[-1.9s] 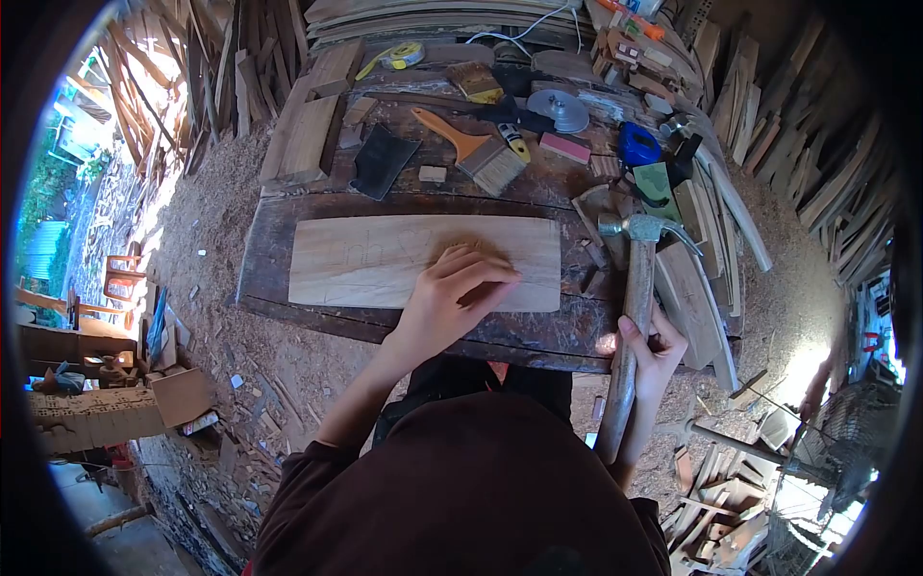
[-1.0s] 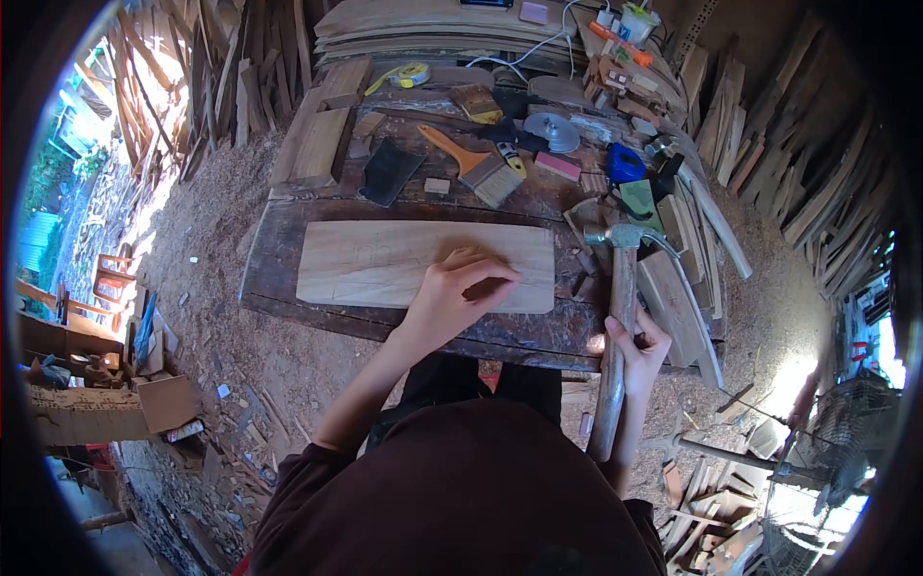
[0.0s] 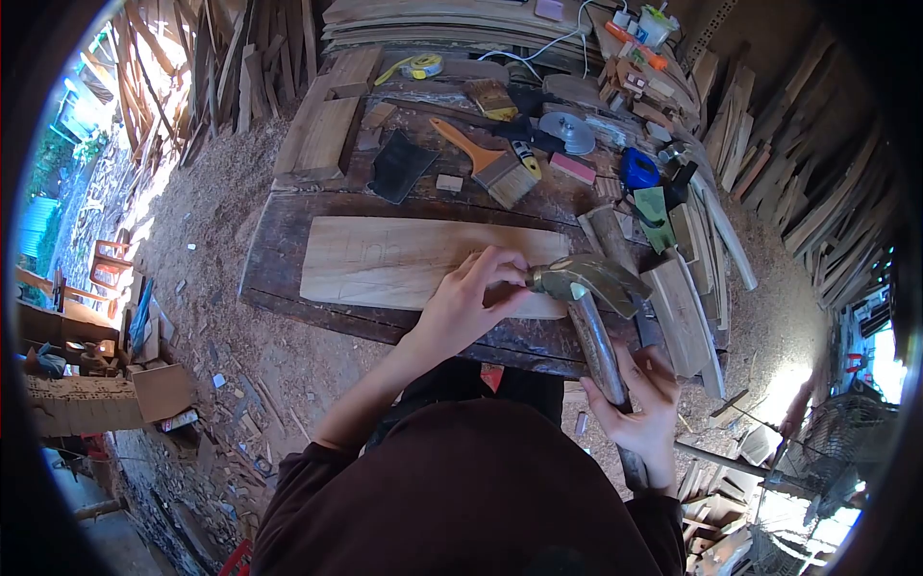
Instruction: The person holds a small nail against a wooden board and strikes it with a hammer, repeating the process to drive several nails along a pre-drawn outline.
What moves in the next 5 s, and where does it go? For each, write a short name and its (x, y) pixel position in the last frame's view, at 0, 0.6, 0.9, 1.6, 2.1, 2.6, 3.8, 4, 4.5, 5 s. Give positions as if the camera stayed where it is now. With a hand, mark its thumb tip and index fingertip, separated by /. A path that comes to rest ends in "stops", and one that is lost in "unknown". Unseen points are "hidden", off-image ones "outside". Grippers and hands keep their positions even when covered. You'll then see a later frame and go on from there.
claw hammer with wooden handle: (596, 343) (610, 340) (609, 340) (606, 344) (637, 347) (637, 349) (630, 352) (627, 350) (612, 347) (595, 346)
left hand: (523, 294)/(514, 263) (527, 295)/(510, 272) (523, 294)/(507, 274) (523, 293)/(505, 276) (522, 292)/(498, 278) (524, 291)/(499, 282) unknown
right hand: (594, 381)/(614, 332) (602, 380)/(622, 333) (600, 379)/(620, 330) (600, 383)/(621, 332) (624, 387)/(651, 337) (623, 390)/(648, 341) (619, 392)/(644, 344) (618, 389)/(642, 341) (606, 387)/(627, 337) (598, 387)/(614, 335)

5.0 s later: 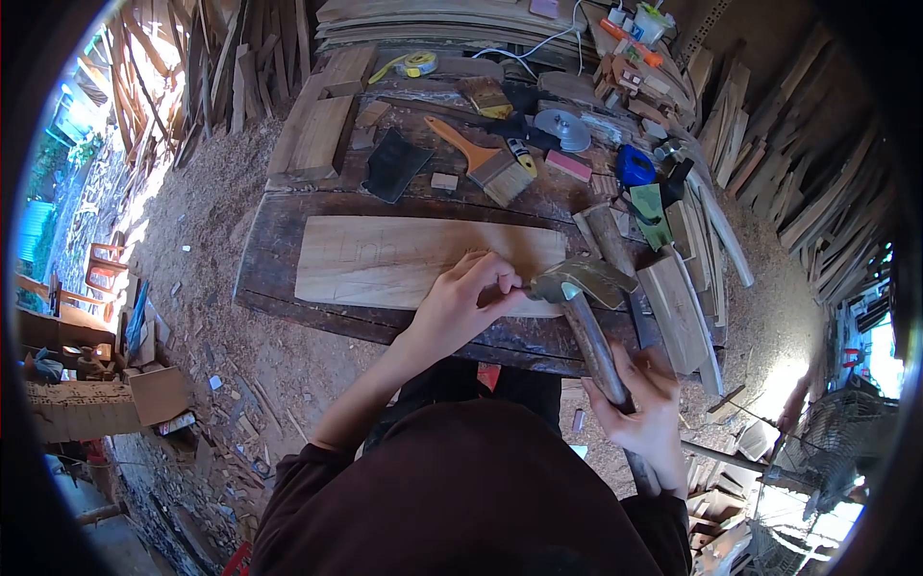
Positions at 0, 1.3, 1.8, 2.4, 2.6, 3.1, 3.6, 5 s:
claw hammer with wooden handle: (593, 344) (631, 349) (621, 343) (613, 343) (632, 342) (630, 344) (626, 344) (641, 342)
right hand: (597, 386)/(612, 333) (621, 387)/(643, 337) (612, 382)/(635, 330) (611, 384)/(626, 327) (624, 386)/(646, 328) (624, 386)/(644, 329) (619, 386)/(640, 329) (628, 386)/(654, 329)

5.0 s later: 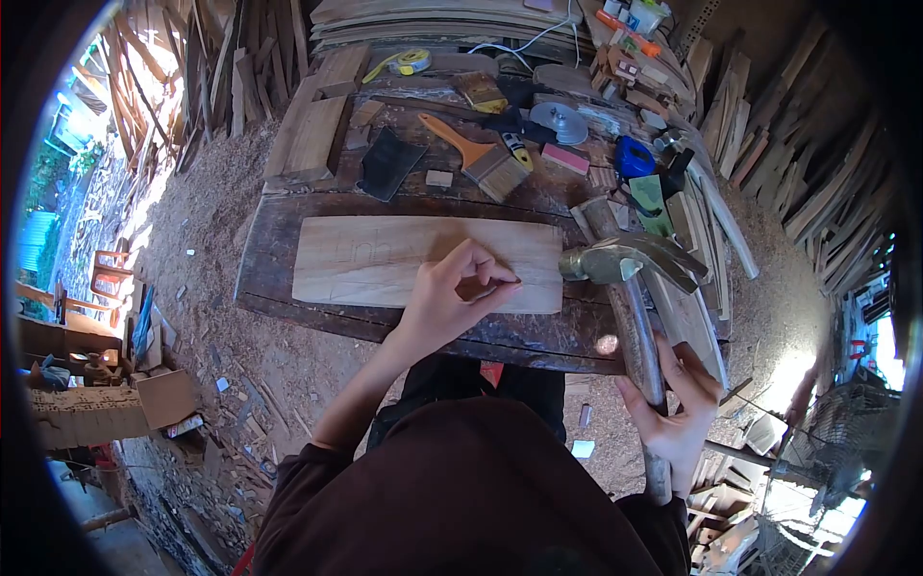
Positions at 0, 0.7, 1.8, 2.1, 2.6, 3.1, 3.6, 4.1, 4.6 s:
claw hammer with wooden handle: (639, 338) (631, 337) (596, 343) (613, 345) (626, 344) (620, 344) (601, 342) (596, 345) (629, 346)
right hand: (627, 384)/(653, 325) (621, 381)/(646, 322) (595, 384)/(612, 329) (608, 387)/(628, 331) (618, 386)/(639, 331) (614, 387)/(634, 329) (597, 384)/(616, 328) (599, 387)/(612, 331) (620, 390)/(642, 332)

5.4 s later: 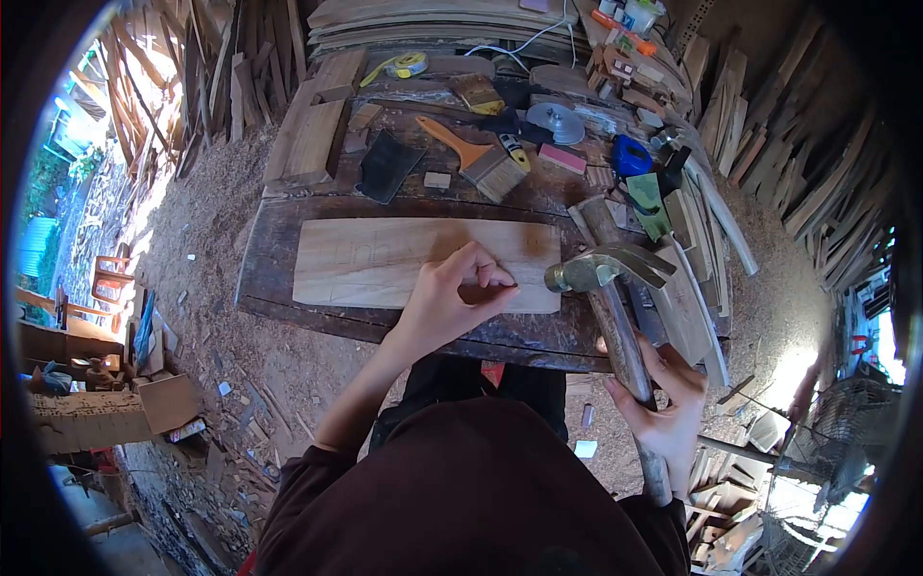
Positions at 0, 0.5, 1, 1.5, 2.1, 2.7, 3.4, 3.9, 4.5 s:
claw hammer with wooden handle: (620, 343) (619, 342) (618, 342) (615, 338) (593, 341) (626, 343) (621, 344) (620, 342) (593, 343)
right hand: (615, 386)/(635, 327) (614, 384)/(633, 327) (614, 384)/(633, 326) (609, 383)/(629, 324) (595, 385)/(608, 328) (614, 386)/(636, 330) (612, 384)/(634, 329) (609, 386)/(633, 329) (592, 382)/(611, 330)

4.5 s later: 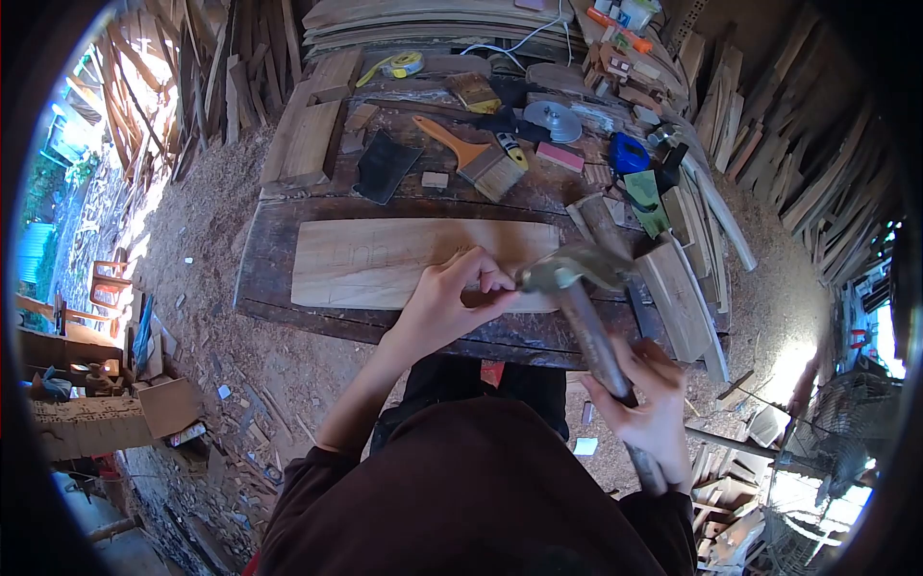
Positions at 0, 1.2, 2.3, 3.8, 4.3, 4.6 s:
claw hammer with wooden handle: (594, 341) (628, 343) (599, 346) stops
right hand: (594, 380)/(612, 328) (619, 382)/(639, 327) (601, 389)/(614, 333) (600, 384)/(618, 323) (595, 386)/(612, 328) (596, 386)/(612, 328)

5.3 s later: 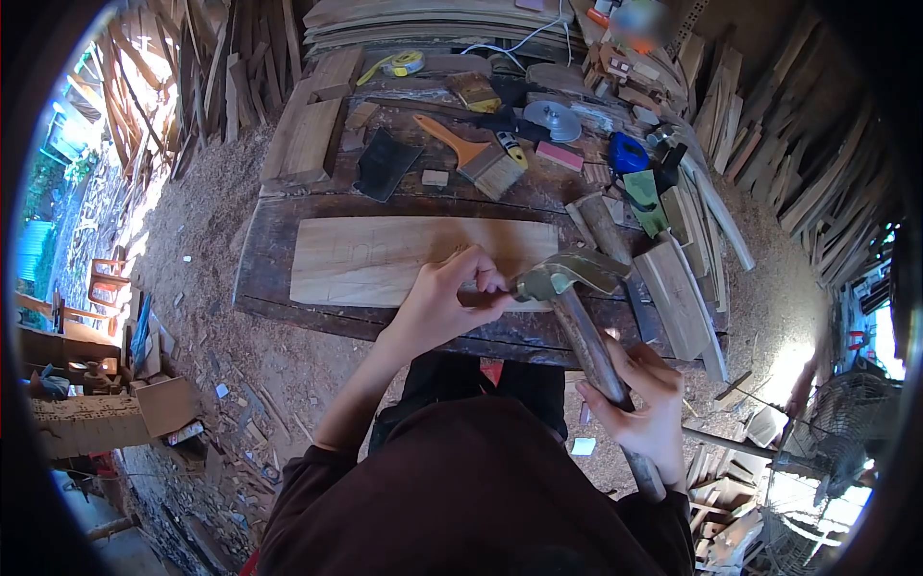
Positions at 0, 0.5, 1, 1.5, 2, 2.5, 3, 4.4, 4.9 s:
claw hammer with wooden handle: (587, 346) (620, 336) (613, 314) (612, 313) (611, 313) (611, 313) (618, 325) (622, 340) (623, 341)
small metal nail: (511, 294) (505, 274) (515, 274) stops
left hand: (506, 298)/(476, 289) (502, 285)/(471, 279) (506, 281)/(474, 280) (509, 283)/(480, 281) (510, 283)/(481, 281) (511, 284)/(482, 282) (515, 289)/(495, 283) (506, 283)/(476, 283) (507, 284)/(477, 285)
right hand: (590, 388)/(606, 331) (602, 379)/(626, 328) (600, 340)/(618, 303) (598, 339)/(616, 301) (599, 338)/(615, 302) (598, 340)/(614, 302) (600, 366)/(630, 314) (610, 380)/(634, 333) (610, 378)/(633, 331)

